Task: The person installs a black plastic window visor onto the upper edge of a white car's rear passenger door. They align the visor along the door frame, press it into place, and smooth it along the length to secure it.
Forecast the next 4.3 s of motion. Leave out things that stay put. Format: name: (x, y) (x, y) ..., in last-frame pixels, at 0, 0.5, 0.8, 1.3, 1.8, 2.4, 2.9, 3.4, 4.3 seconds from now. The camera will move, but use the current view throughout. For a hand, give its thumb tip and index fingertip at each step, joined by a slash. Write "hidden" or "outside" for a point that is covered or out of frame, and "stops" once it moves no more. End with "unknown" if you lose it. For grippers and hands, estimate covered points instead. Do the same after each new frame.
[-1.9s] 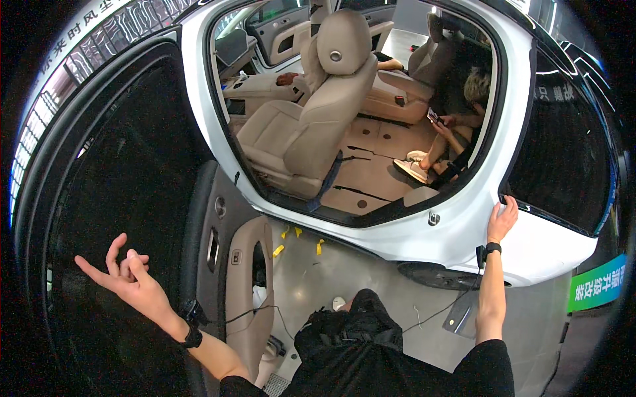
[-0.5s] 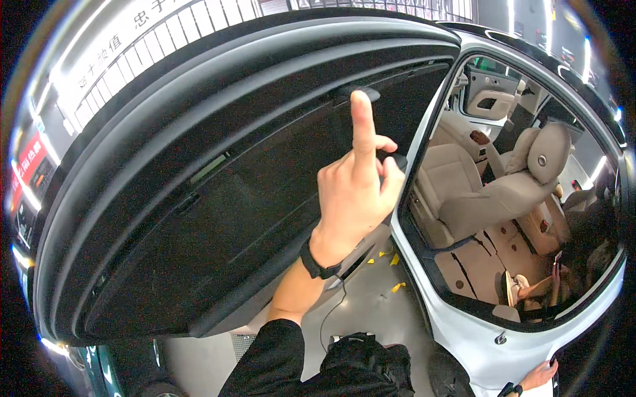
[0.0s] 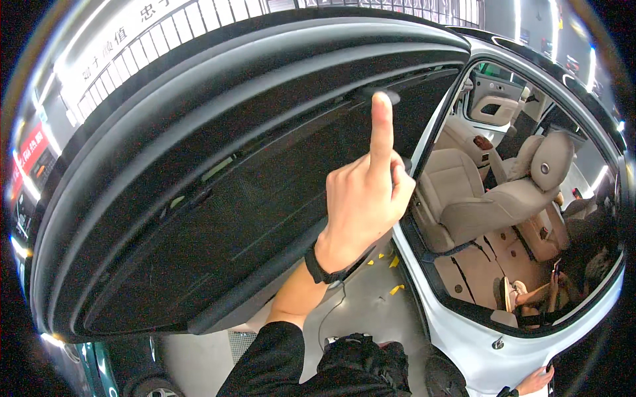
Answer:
left hand: (394, 171)/(366, 97) (407, 149)/(372, 77) (411, 155)/(369, 84) (402, 157)/(371, 94) (397, 148)/(361, 94) (398, 161)/(390, 111) (403, 145)/(379, 87) (409, 153)/(373, 89) (426, 146)/(375, 87)

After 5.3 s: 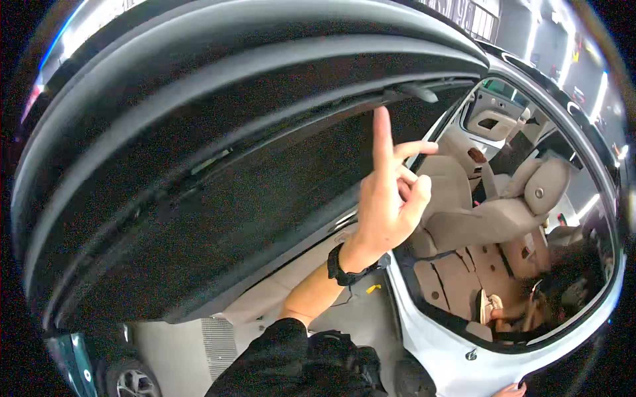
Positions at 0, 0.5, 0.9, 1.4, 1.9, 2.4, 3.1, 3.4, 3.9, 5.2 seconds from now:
white car rear door: (243, 189) (243, 189) (243, 189) (243, 189) (243, 189) (243, 189) (260, 174) (277, 163) (266, 161) (266, 155)
small black plastic tab: (414, 92) (414, 92) (424, 104) (409, 93) (407, 110) hidden hidden hidden hidden hidden
left hand: (423, 180)/(369, 113) (468, 174)/(385, 104) (490, 155)/(398, 99) (455, 164)/(398, 119) (422, 177)/(422, 123) (369, 185)/(353, 144) (309, 267)/(311, 246) (287, 284)/(279, 256) (249, 298)/(242, 265) (231, 283)/(225, 278)
right hand: (522, 380)/(526, 380) (521, 379)/(527, 380) (520, 382)/(526, 383) (520, 379)/(525, 380) (519, 379)/(525, 381) (513, 384)/(523, 383) (513, 384)/(521, 384) (510, 384)/(519, 384) (485, 396)/(497, 393) outside

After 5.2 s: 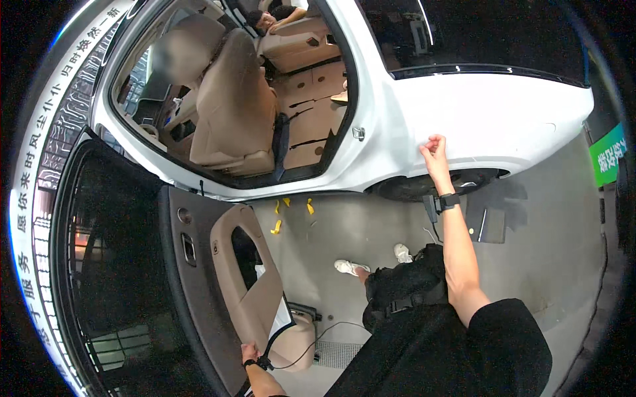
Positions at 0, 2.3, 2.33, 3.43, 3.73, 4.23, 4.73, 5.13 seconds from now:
white car rear door: (164, 283) (169, 281) (171, 277) (174, 295) (174, 295) (174, 291) stops
right hand: (422, 147)/(431, 138) (421, 162)/(417, 151) (424, 162)/(420, 152) (416, 159)/(417, 152) (416, 160)/(417, 152) (417, 159)/(418, 152) (423, 162)/(423, 152) (429, 166)/(424, 152)

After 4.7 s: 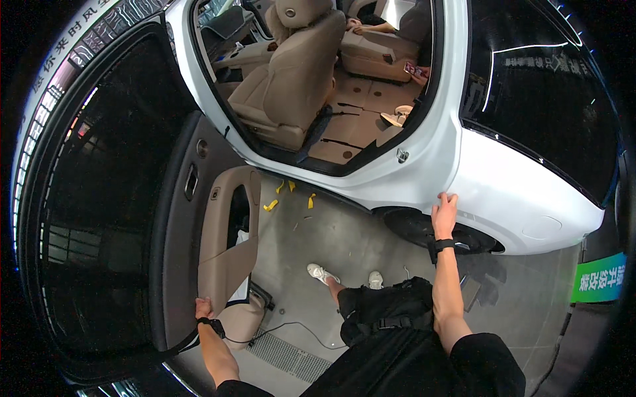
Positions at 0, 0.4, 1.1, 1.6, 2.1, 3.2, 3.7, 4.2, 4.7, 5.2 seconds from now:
white car rear door: (147, 218) (145, 221) (146, 220) (133, 229) stops
left hand: (208, 297)/(204, 300) (208, 295)/(204, 299) (211, 298)/(205, 298) (204, 311)/(195, 309) stops
right hand: (437, 205)/(441, 197) (440, 212)/(441, 198) (426, 235)/(433, 220) (406, 256)/(406, 256) stops

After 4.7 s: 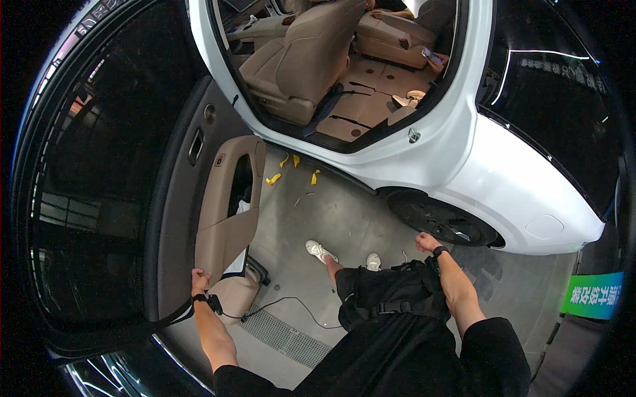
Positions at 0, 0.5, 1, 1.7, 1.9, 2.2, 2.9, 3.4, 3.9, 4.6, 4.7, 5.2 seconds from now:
left hand: (210, 274)/(201, 270) (207, 276)/(197, 273) (207, 277)/(197, 273) (206, 277)/(197, 273) (207, 277)/(197, 272) (207, 277)/(198, 272) (207, 278)/(198, 273) (207, 276)/(198, 273) (207, 276)/(198, 272) (208, 277)/(199, 272) (211, 272)/(201, 266) (218, 264)/(213, 261)
right hand: (415, 238)/(415, 239) (413, 237)/(413, 239) (413, 237)/(413, 239) (413, 236)/(414, 238) (414, 236)/(414, 238) (414, 236)/(415, 239) (414, 236)/(415, 238) (414, 236)/(414, 238) (414, 236)/(414, 238) (464, 168)/(465, 159) (479, 149)/(482, 139) (483, 146)/(484, 131)

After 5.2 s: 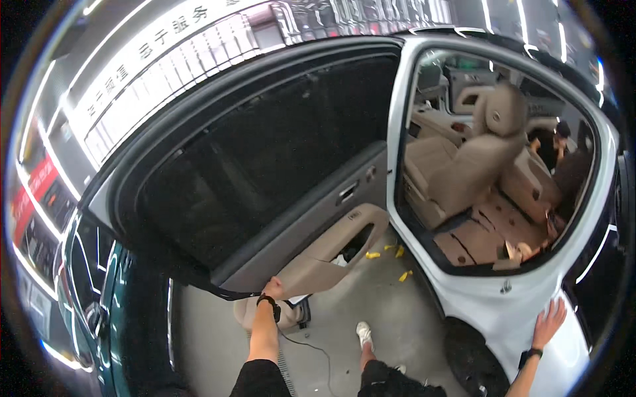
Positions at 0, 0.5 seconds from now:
white car rear door: (268, 184) (251, 191)
right hand: (547, 313)/(554, 300) (539, 299)/(545, 287)

